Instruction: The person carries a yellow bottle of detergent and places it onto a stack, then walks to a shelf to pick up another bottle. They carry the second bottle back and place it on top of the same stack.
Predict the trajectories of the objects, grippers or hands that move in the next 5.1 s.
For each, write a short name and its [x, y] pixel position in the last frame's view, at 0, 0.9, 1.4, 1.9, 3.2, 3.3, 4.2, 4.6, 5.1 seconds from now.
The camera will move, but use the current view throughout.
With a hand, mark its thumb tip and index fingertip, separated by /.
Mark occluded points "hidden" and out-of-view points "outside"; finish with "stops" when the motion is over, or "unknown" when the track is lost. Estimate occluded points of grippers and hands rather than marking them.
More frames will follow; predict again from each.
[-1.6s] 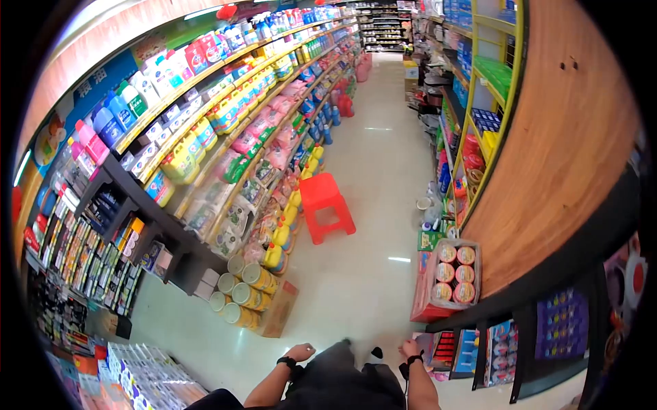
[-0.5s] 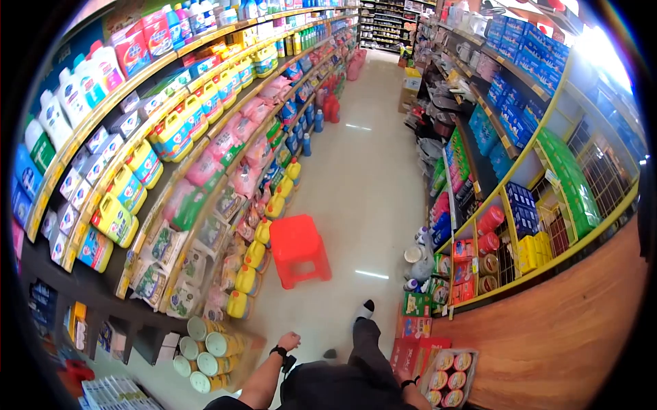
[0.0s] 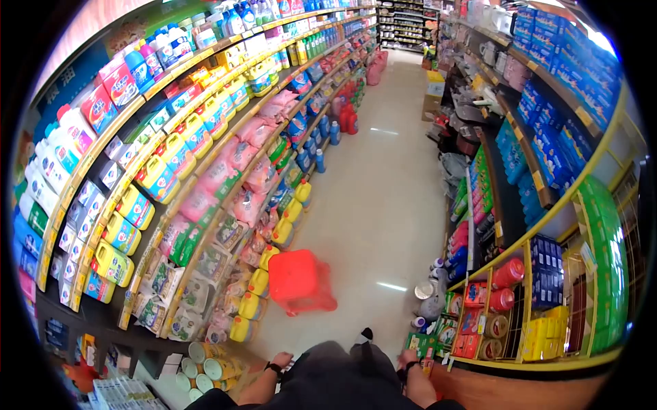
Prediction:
left hand: [293, 354]/[293, 358] [331, 250]/[332, 256] [342, 207]/[342, 214] [350, 186]/[349, 194] [333, 135]/[336, 139] [332, 133]/[334, 137] [294, 57]/[291, 57] [288, 55]/[285, 56] [294, 54]/[289, 53]
right hand: [396, 356]/[400, 354] [420, 293]/[422, 295] [423, 236]/[424, 240] [412, 174]/[413, 176] [387, 125]/[388, 128] [387, 124]/[388, 127] [304, 55]/[302, 51] [296, 52]/[294, 49] [294, 53]/[293, 49]

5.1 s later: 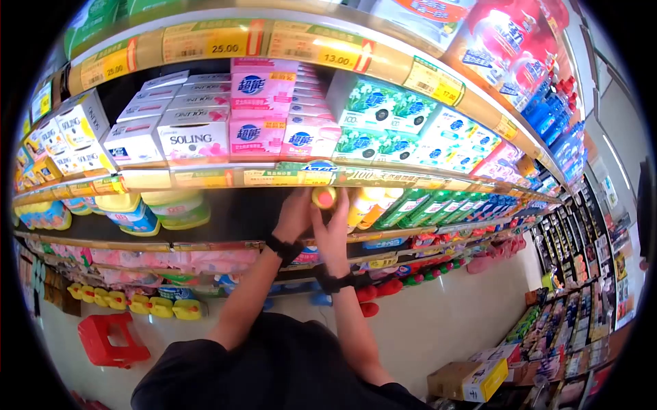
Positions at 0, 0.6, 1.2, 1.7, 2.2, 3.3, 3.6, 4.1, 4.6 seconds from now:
yellow detergent bottle with red cap and blue label: [323, 199] [318, 227] [332, 304] [330, 365] [299, 384] hidden hidden hidden hidden
left hand: [327, 202]/[324, 183] [308, 229]/[303, 204] [320, 336]/[304, 314] [335, 409]/[316, 389] outside unknown
right hand: [314, 208]/[335, 188] [317, 239]/[333, 227] [374, 297]/[390, 266] [371, 356]/[384, 315] [333, 385]/[329, 353] unknown

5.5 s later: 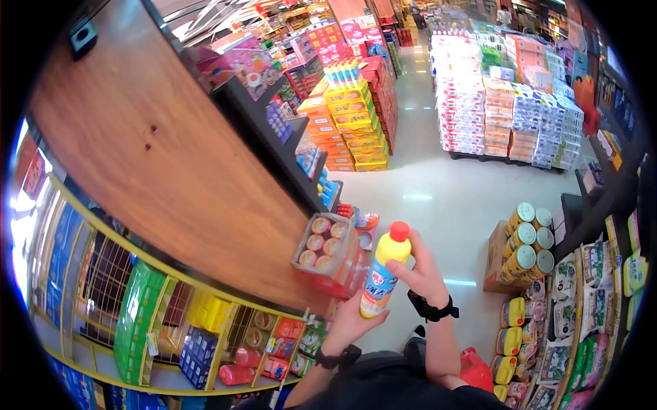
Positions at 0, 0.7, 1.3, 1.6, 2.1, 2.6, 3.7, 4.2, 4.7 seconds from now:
yellow detergent bottle with red cap and blue label: [384, 272] [429, 156] [400, 109] [394, 88] [396, 72] [378, 66] [345, 58] [335, 70] [322, 76]
left hand: [388, 314]/[376, 294] [434, 198]/[427, 191] [409, 135]/[402, 134] [406, 109]/[396, 108] [407, 84]/[399, 86] [386, 75]/[379, 76] [350, 68]/[342, 67] [341, 72]/[333, 74] [328, 78]/[321, 79]
right hand: [385, 264]/[392, 229] [431, 146]/[434, 136] [398, 102]/[399, 96] [393, 83]/[390, 78] [394, 69]/[389, 67] [379, 66]/[376, 65] [348, 55]/[342, 52] [352, 47]/[350, 47] [348, 59]/[348, 62]

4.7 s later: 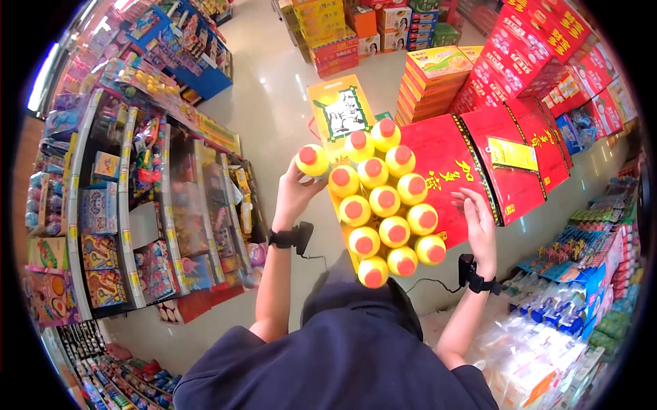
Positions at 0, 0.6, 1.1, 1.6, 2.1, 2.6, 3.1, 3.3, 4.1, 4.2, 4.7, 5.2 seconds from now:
yellow detergent bottle with red cap and blue label: [312, 163] [332, 161] [336, 162] [334, 168] [333, 158] [333, 158] [333, 158] [333, 158] hidden hidden hidden hidden
left hand: [326, 180]/[314, 155] [332, 177]/[338, 150] [340, 176]/[347, 150] [341, 183]/[339, 165] [326, 219]/[321, 196] [303, 305]/[296, 291] [245, 370]/[244, 363] [242, 381]/[243, 377] [225, 396]/[232, 395] [224, 397]/[231, 396] [236, 394]/[242, 393] [205, 396]/[209, 394]
right hand: [468, 200]/[460, 192] [413, 154]/[404, 154] [421, 166]/[414, 166] [420, 165]/[415, 160] [451, 225]/[444, 218] [428, 258]/[425, 257] [344, 300]/[345, 302] [303, 302]/[305, 299] [228, 325]/[229, 322] [211, 337]/[214, 335] [195, 339]/[197, 336] [181, 345]/[183, 344]

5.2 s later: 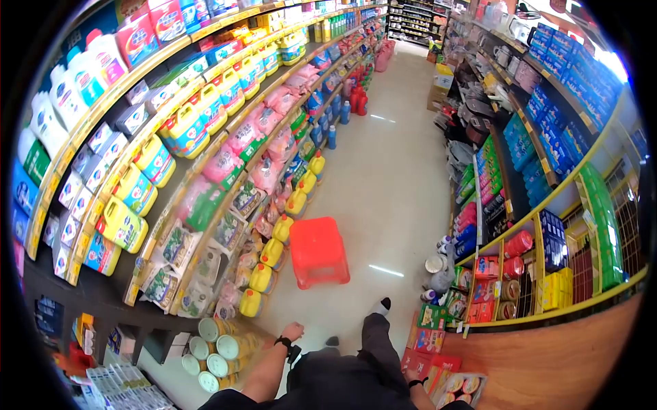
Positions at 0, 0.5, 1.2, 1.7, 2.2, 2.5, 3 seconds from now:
left hand: [303, 325]/[302, 329] [334, 306]/[329, 312] [357, 201]/[359, 206] [361, 168]/[360, 175] [368, 149]/[366, 156] [370, 140]/[369, 146] [353, 116]/[355, 121]
right hand: [404, 366]/[402, 367] [427, 281]/[424, 284] [446, 241]/[445, 244] [444, 199]/[443, 204] [430, 146]/[430, 148] [414, 121]/[414, 125] [422, 124]/[422, 128]

